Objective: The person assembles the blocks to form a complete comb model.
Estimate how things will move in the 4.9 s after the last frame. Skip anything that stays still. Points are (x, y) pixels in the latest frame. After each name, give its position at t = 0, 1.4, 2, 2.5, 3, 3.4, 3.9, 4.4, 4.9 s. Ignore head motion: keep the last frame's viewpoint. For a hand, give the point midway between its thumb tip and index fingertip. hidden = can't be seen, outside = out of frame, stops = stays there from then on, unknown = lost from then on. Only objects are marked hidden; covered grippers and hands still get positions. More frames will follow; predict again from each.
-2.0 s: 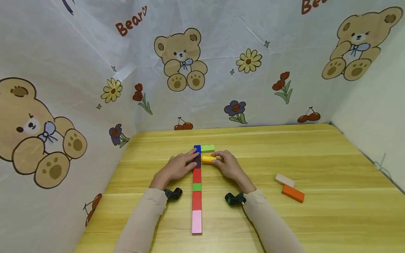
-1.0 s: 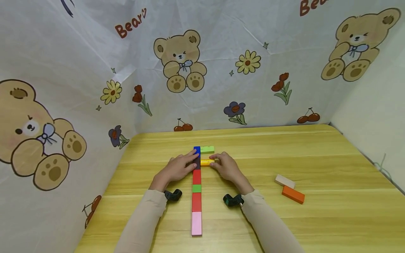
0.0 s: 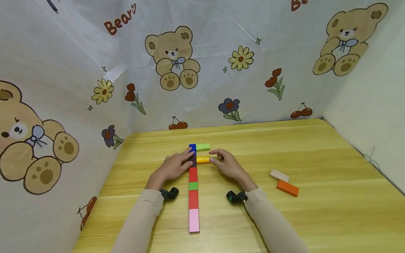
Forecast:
right hand: (212, 158) (251, 156) (275, 157) (283, 165) (284, 173) (279, 174) stops

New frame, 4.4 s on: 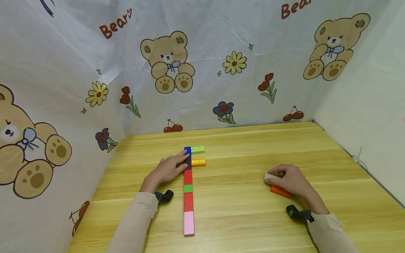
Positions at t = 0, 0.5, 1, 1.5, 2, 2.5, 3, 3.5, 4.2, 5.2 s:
beige wooden block: (271, 178) (272, 177) (272, 174) (273, 170) (270, 166) (250, 156) (227, 157) (216, 159) (204, 174) (199, 175)
right hand: (270, 178) (271, 177) (272, 174) (274, 170) (271, 166) (251, 156) (227, 156) (217, 157) (202, 172) (197, 177)

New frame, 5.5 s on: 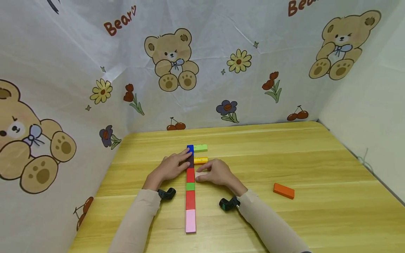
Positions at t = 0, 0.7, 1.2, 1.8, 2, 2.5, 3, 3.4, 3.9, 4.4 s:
right hand: (199, 176) (199, 174) (203, 173) (215, 164) (222, 165) (254, 163) (274, 172) (282, 181) (287, 188) (288, 192)

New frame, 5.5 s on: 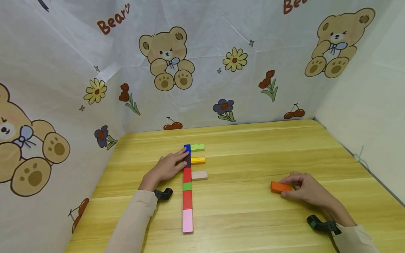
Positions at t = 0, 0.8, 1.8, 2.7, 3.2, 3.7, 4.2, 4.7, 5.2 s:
orange rectangular block: (281, 188) (268, 180) (230, 171) (208, 180) (203, 184) (201, 188) stops
right hand: (284, 190) (272, 183) (234, 172) (210, 182) (204, 186) (202, 191) (201, 191) (201, 190) (204, 183)

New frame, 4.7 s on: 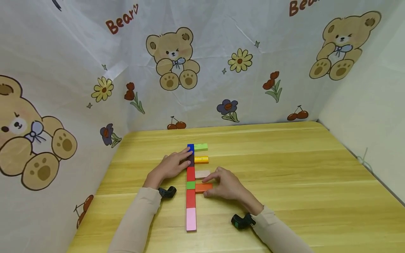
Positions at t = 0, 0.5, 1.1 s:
right hand: (205, 190) (207, 183) (215, 167)

